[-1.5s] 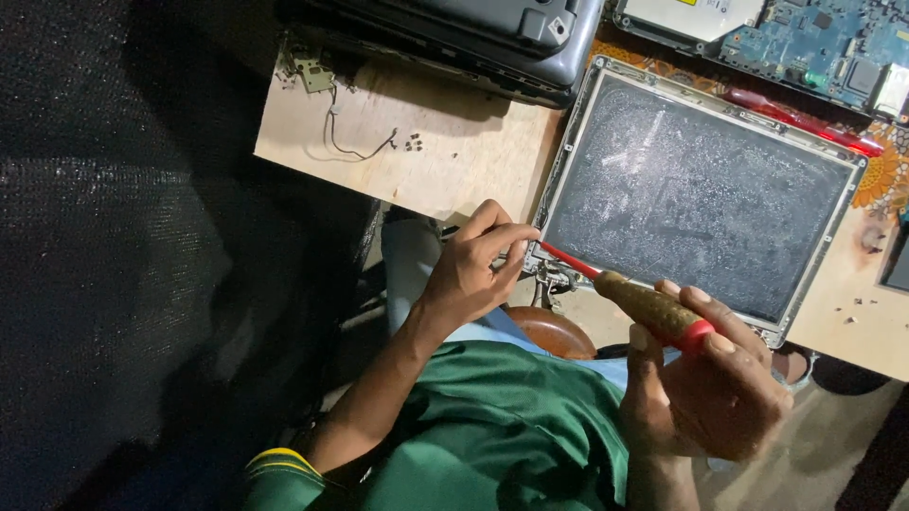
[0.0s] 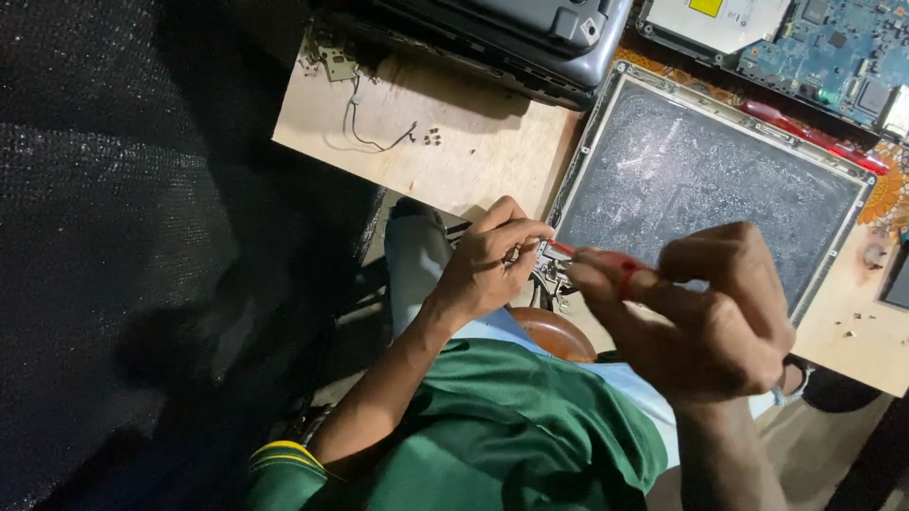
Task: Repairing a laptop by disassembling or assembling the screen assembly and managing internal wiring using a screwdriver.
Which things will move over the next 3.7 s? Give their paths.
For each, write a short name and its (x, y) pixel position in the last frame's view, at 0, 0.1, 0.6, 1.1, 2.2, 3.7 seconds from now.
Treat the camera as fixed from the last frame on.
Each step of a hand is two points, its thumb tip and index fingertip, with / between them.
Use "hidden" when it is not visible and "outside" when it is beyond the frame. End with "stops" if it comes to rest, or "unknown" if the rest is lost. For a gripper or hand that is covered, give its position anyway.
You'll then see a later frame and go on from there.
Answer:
red screwdriver with tape-wrapped handle: (602, 264) (604, 253) (573, 255) (585, 254) (601, 252) (572, 269)
left hand: (533, 243)/(553, 232) (532, 241)/(553, 233) (529, 240)/(552, 235) (530, 242)/(553, 228) (537, 280)/(558, 206) (532, 276)/(556, 197)
right hand: (586, 258)/(643, 286) (591, 266)/(641, 263) (572, 275)/(611, 277) (570, 257)/(616, 276) (626, 273)/(646, 272) (566, 293)/(600, 285)

